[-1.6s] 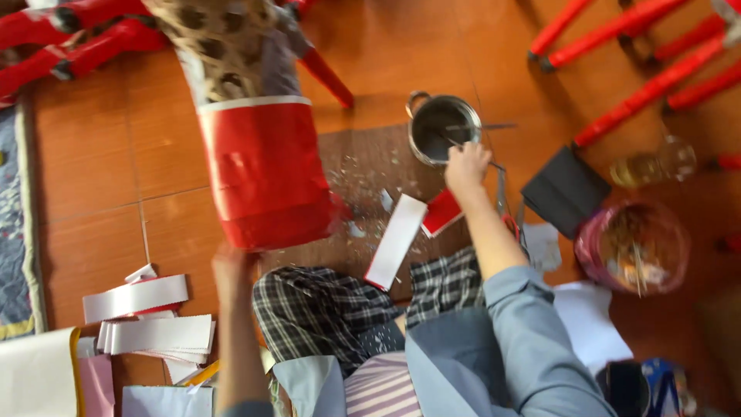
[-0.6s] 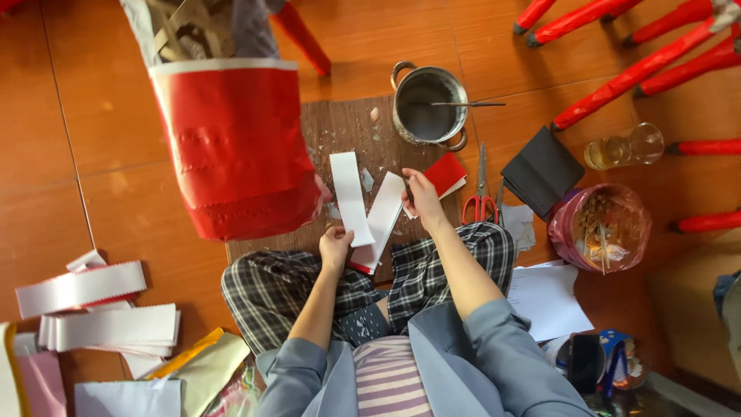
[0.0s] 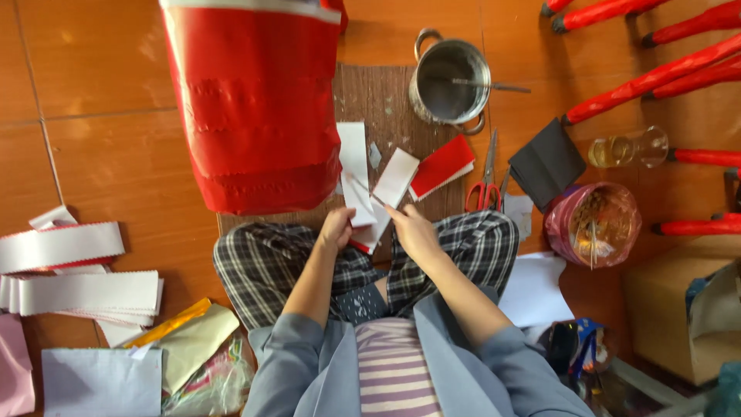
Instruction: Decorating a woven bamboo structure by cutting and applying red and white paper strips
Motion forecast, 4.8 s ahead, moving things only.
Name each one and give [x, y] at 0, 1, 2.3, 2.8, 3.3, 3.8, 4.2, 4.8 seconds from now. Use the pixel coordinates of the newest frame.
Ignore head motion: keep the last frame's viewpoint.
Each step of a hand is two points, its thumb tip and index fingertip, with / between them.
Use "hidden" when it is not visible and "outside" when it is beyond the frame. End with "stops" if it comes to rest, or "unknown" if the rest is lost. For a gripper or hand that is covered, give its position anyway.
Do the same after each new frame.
woven bamboo horse frame with red paper: [255, 87] [255, 87] [255, 87] [255, 87] outside outside outside [181, 80]
thin glue brush: [368, 192] [356, 154] [463, 114] stops
red and white paper strip: [355, 171] [354, 178] [385, 162] [282, 56] outside outside outside [212, 73]
left hand: [358, 207]/[358, 207] [356, 206]/[356, 212] [390, 188]/[391, 181] [136, 56]/[146, 58] outside outside outside outside
right hand: [397, 221]/[387, 205] [379, 187]/[366, 171] [431, 160]/[424, 143] [389, 26]/[386, 31] outside outside outside [313, 76]/outside

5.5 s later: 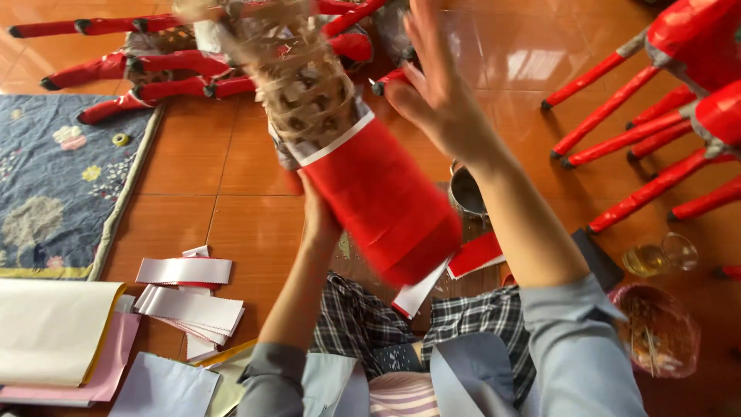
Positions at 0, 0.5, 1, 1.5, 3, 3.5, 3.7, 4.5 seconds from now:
woven bamboo horse frame with red paper: [342, 156] [374, 106] [373, 124] [395, 112] [392, 100] [390, 102] [390, 108] [399, 132]
red and white paper strip: [417, 292] [417, 292] [417, 292] [417, 292] [417, 292] [417, 292] [417, 292] [436, 273]
left hand: [308, 171]/[329, 163] [351, 201]/[368, 198] [349, 198]/[344, 198] [359, 199]/[347, 179] [358, 185]/[351, 175] [359, 189]/[349, 170] [360, 190]/[350, 169] [413, 315]/[403, 296]
right hand: [394, 91]/[419, 6] [385, 28]/outside [412, 97]/[412, 34] [417, 200]/[425, 176] unknown

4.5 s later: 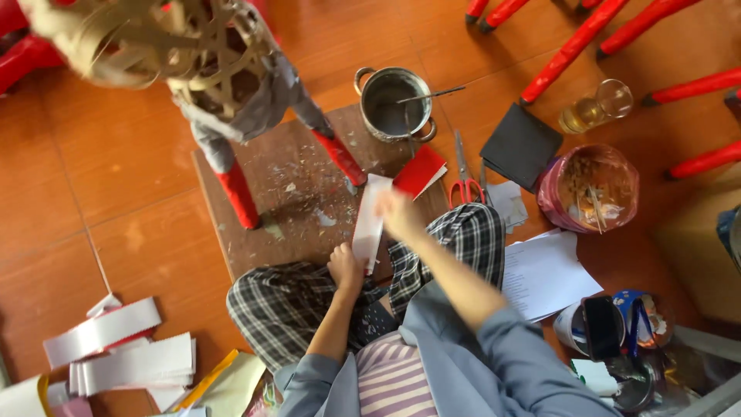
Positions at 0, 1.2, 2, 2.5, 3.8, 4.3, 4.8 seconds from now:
thin glue brush: [408, 125] [385, 141] [309, 201] [338, 272] [296, 210] [388, 139] hidden
red and white paper strip: [369, 220] [334, 230] [317, 220] [314, 217] [311, 226] [293, 212] [251, 195]
left hand: [366, 260]/[348, 246] [327, 254]/[325, 248] [332, 255]/[326, 246] [327, 252]/[329, 250] [319, 268]/[322, 253] [304, 233]/[302, 229] [202, 220]/[199, 219]
right hand: [377, 204]/[373, 212] [400, 169]/[393, 172] [345, 218]/[328, 206] [374, 290]/[362, 281] [318, 223]/[311, 214] [393, 175]/[387, 149] [319, 175]/[318, 175]

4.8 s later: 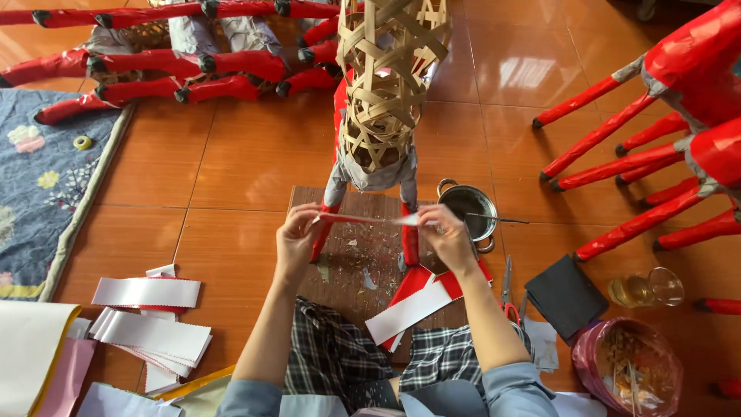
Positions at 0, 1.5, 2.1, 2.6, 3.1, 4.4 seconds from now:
woven bamboo horse frame with red paper: [380, 110] [370, 106] [371, 109] [369, 112] [370, 112] [366, 164]
red and white paper strip: [368, 219] [373, 173] [374, 175] [372, 177] [369, 180] [362, 183]
left hand: [327, 221]/[326, 219] [327, 151]/[331, 155] [330, 150]/[335, 153] [338, 144]/[340, 149] [336, 151]/[330, 140] [319, 245]/[316, 245]
right hand: [413, 229]/[414, 229] [424, 145]/[414, 153] [425, 146]/[413, 153] [416, 142]/[413, 144] [412, 159]/[414, 142] [419, 254]/[420, 241]

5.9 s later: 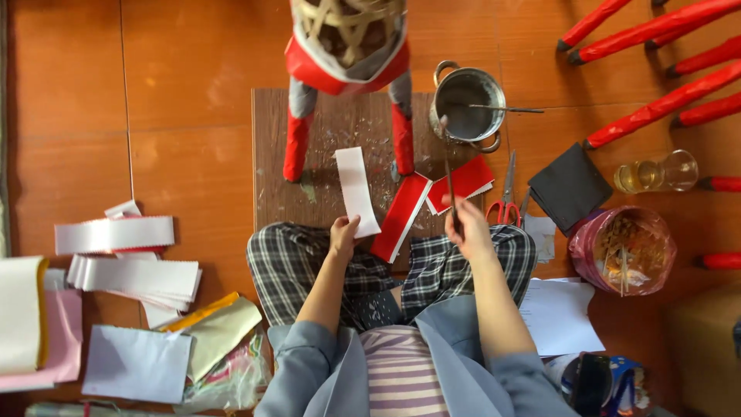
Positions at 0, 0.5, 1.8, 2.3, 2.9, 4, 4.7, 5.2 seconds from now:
woven bamboo horse frame with red paper: [347, 52] [347, 52] [347, 52] [347, 52] [347, 52] [347, 52] [347, 52] outside
thin glue brush: [448, 174] [354, 173] [361, 186] [369, 178] [470, 136] stops
red and white paper strip: [357, 191] [357, 193] [351, 189] [353, 194] [354, 193] [356, 181] [347, 61] [345, 76]
left hand: [359, 213]/[353, 215] [364, 220]/[360, 218] [354, 252]/[356, 219] [362, 237]/[362, 236] [367, 236]/[362, 225] [333, 176]/[339, 168] [258, 22]/[262, 9] [277, 4]/[288, 7]
right hand: [455, 202]/[443, 203] [380, 201]/[371, 188] [375, 227]/[373, 200] [387, 214]/[379, 195] [473, 180]/[480, 156] [386, 211]/[385, 159] [417, 16]/[416, 28] [407, 12]/[409, 27]

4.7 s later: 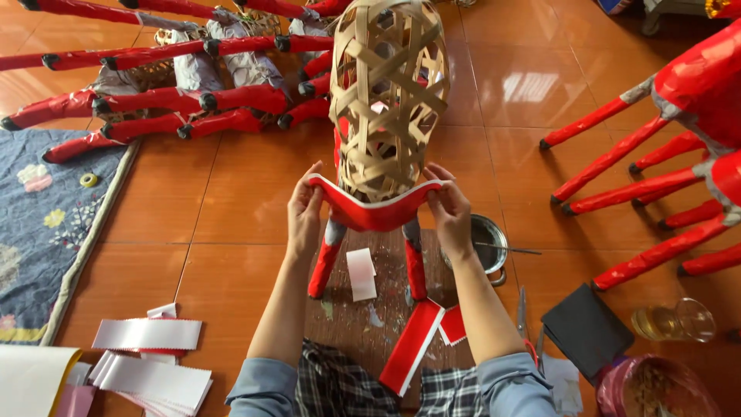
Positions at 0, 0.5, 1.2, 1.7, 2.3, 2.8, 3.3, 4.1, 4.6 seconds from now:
woven bamboo horse frame with red paper: [382, 133] [377, 144] [373, 152] [375, 183] stops
red and white paper strip: [361, 273] [361, 273] [361, 273] [361, 273] [358, 278] [364, 279] [370, 318] [355, 318] [355, 321]
left hand: [319, 187]/[324, 180] [334, 178]/[341, 180] [332, 164]/[329, 148] [317, 176]/[303, 158] [354, 356]/[353, 343] [360, 320]/[355, 318] [369, 331]/[369, 324] [370, 337]/[367, 329] [371, 342]/[367, 339]
right hand: [426, 190]/[425, 197] [420, 184]/[422, 193] [416, 160]/[409, 141] [438, 154]/[428, 140] [365, 276]/[379, 250] [367, 285]/[366, 274] [380, 355]/[370, 332] outside outside

